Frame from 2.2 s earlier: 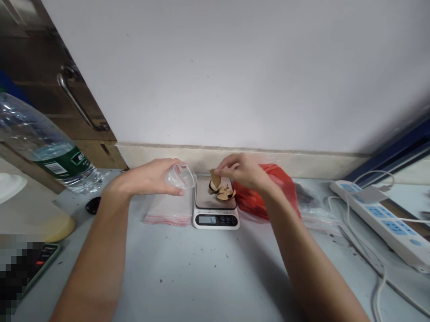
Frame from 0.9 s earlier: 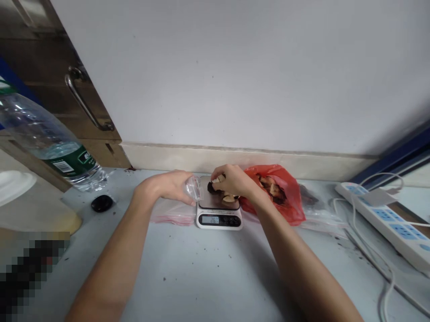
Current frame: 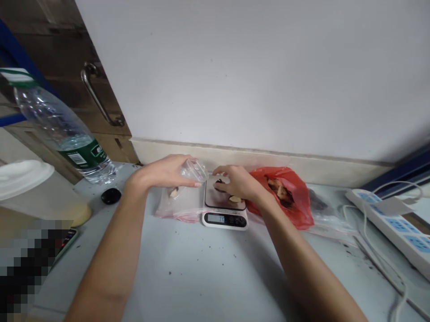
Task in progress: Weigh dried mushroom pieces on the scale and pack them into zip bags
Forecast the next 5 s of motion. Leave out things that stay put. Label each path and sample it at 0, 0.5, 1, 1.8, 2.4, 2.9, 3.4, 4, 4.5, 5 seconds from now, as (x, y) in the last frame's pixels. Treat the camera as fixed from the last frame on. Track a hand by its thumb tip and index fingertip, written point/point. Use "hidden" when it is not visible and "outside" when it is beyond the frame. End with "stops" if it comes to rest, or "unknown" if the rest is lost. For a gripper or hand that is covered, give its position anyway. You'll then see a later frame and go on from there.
clear zip bag: (183, 182) (184, 185) (185, 186) (196, 182) (218, 187) (223, 174) (225, 187) (214, 174) (219, 173) (279, 174)
bunch of pale dried mushroom pieces: (174, 191) (172, 196) (173, 196) (185, 194) (215, 206) (221, 186) (226, 195) (207, 181) (211, 183) (269, 181)
left hand: (200, 185)/(196, 162) (204, 192)/(202, 175) (204, 190)/(200, 172) (211, 187)/(210, 162) (219, 159)/(216, 154) (219, 159)/(211, 156) (225, 164)/(224, 174) (201, 152)/(195, 161) (215, 156)/(214, 162) (259, 162)/(261, 167)
right hand: (217, 183)/(210, 177) (207, 175)/(210, 172) (240, 203)/(222, 194) (222, 166)/(208, 161) (219, 164)/(234, 166) (228, 169)/(245, 170) (225, 168)/(231, 175) (238, 166)/(239, 171) (242, 175)/(246, 177) (270, 178)/(261, 182)

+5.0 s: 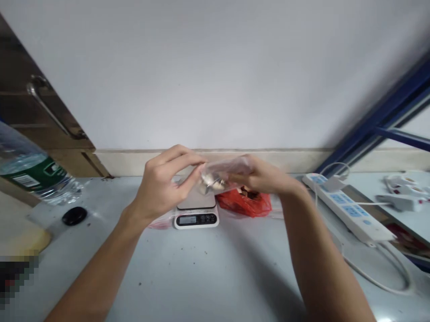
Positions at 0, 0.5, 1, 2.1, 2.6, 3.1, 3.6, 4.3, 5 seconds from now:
clear zip bag: (222, 174) (287, 191) (277, 197) stops
bunch of pale dried mushroom pieces: (211, 181) (280, 177) hidden hidden hidden hidden (269, 185) stops
bunch of brown dried mushroom pieces: hidden hidden hidden hidden (242, 178) (219, 166) (188, 194) stops
left hand: (203, 165)/(209, 168) (229, 206)/(231, 208) (224, 228)/(229, 220) (195, 194)/(203, 188) (194, 194)/(202, 187) (184, 198)/(192, 186) (173, 210)/(172, 203) (170, 220)/(170, 211) (145, 216)/(152, 209)
right hand: (222, 177)/(218, 181) (271, 203)/(264, 182) (257, 164)/(247, 149) (235, 191)/(225, 179) (242, 183)/(232, 181) (224, 175)/(215, 176) (185, 193)/(185, 193) (236, 191)/(225, 194) (240, 187)/(237, 190)

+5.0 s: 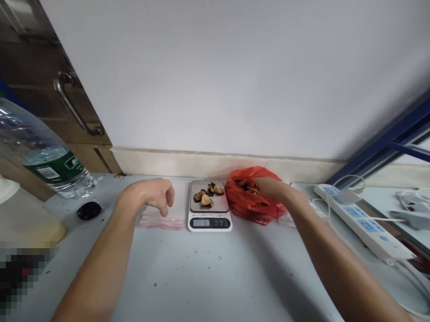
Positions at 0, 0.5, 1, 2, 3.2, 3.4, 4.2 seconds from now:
clear zip bag: (163, 213) (163, 213) (163, 213) (168, 193) (169, 194) (170, 199) (173, 198)
left hand: (161, 215)/(167, 208) (179, 212)/(178, 205) (164, 218)/(171, 209) (178, 178)/(182, 168) (179, 198)/(181, 178) (181, 206)/(184, 181) (186, 203)/(186, 192)
right hand: (254, 192)/(251, 195) (258, 190)/(249, 188) (260, 188)/(245, 182) (199, 176)/(192, 175) (206, 205)/(199, 187) (208, 200)/(201, 192) (215, 190)/(209, 196)

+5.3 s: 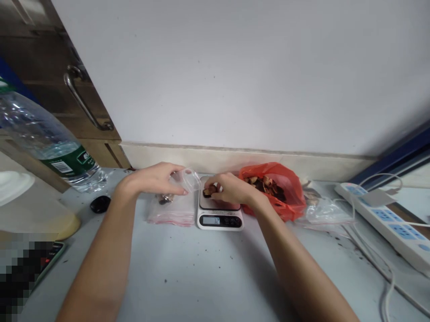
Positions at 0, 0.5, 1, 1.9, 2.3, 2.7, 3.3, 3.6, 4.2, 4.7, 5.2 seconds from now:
clear zip bag: (176, 188) (186, 185) (212, 194) (214, 219) (222, 214) (285, 205) (373, 147) (343, 202) (333, 210) stops
bunch of brown dried mushroom pieces: (165, 198) (180, 197) (216, 205) (220, 216) (220, 217) (249, 206) (320, 152) (320, 189) hidden hidden hidden
left hand: (188, 193)/(189, 179) (198, 192)/(204, 175) (205, 181)/(208, 165) (221, 173)/(210, 183) (216, 177)/(204, 186) (228, 175)/(216, 186) (326, 168)/(323, 163) (266, 204)/(269, 195) (186, 201)/(184, 200) (185, 204)/(185, 211) (185, 209)/(187, 217)
right hand: (215, 192)/(205, 192) (216, 181)/(205, 183) (212, 179)/(225, 181) (218, 180)/(225, 183) (226, 185)/(228, 194) (261, 185)/(283, 202) (347, 161)/(314, 148) (310, 208)/(300, 185) (261, 176)/(252, 179) (253, 180)/(260, 193) (257, 182)/(256, 191)

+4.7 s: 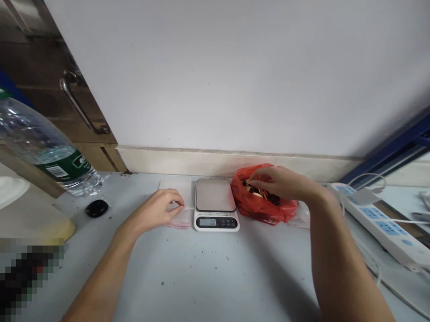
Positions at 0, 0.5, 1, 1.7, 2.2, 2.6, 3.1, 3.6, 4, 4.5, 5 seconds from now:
bunch of dark dried mushroom pieces: hidden hidden hidden hidden hidden (254, 184) (270, 177) (223, 182) (217, 191) stops
left hand: (182, 207)/(182, 213) (182, 211)/(184, 220) (196, 212)/(192, 213) (189, 212)/(190, 214) (189, 211)/(190, 219) (200, 211)/(197, 214) (195, 202)/(192, 210) (194, 202)/(194, 208) (193, 202)/(192, 209) stops
right hand: (247, 182)/(254, 194) (251, 184)/(251, 192) (251, 193)/(247, 189) (254, 194)/(247, 191) (256, 194)/(249, 193) (259, 193)/(252, 192) (267, 183)/(259, 180) (219, 178)/(215, 171) (215, 183)/(208, 179) (229, 176)/(224, 174) (228, 180)/(221, 179)

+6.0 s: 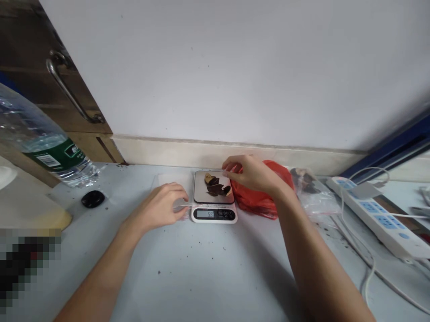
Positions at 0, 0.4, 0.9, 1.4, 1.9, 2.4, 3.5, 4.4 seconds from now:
clear zip bag: (171, 191) (171, 191) (171, 191) (171, 191) (171, 191) (171, 191) (171, 191) (178, 178)
dark dried mushroom piece: hidden hidden hidden hidden (256, 175) (240, 167) (256, 169) hidden
left hand: (186, 206)/(186, 206) (175, 203)/(177, 207) (180, 212)/(177, 201) (192, 197)/(192, 191) (191, 194)/(192, 191) (189, 191)/(190, 186) (169, 207)/(182, 198) (199, 160)/(192, 153)
right hand: (225, 173)/(222, 174) (249, 175)/(248, 176) (256, 189)/(246, 184) (263, 177)/(253, 178) (262, 185)/(251, 186) (245, 169)/(238, 169) (258, 169)/(254, 168) (201, 171)/(204, 182)

